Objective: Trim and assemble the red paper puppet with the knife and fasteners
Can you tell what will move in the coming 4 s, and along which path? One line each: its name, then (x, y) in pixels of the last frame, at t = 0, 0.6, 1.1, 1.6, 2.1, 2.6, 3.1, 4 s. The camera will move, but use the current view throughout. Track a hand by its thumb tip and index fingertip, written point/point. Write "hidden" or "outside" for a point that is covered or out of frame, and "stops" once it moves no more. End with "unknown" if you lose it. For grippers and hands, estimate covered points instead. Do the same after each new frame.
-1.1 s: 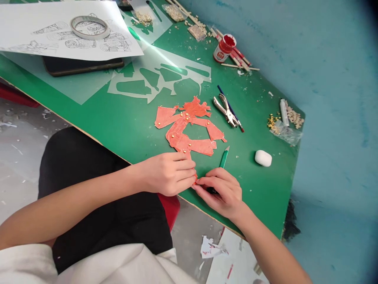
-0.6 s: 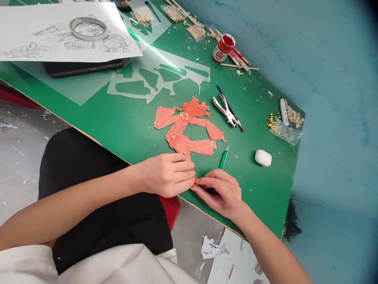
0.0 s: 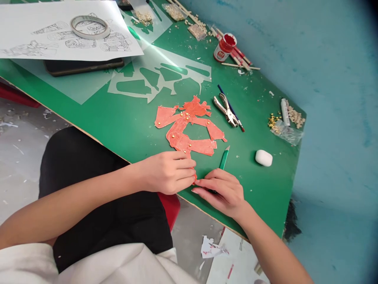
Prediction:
right hand: (194, 188)/(195, 184) (193, 187)/(196, 182) (197, 183)/(198, 185) stops

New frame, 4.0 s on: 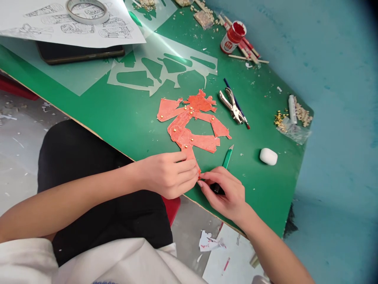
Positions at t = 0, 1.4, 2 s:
red paper puppet: (190, 128) (191, 117) (194, 117)
left hand: (197, 177)/(194, 177) (209, 149)/(206, 131) (178, 165)/(188, 160)
right hand: (201, 181)/(200, 178) (218, 174)/(214, 172) (221, 177)/(217, 177)

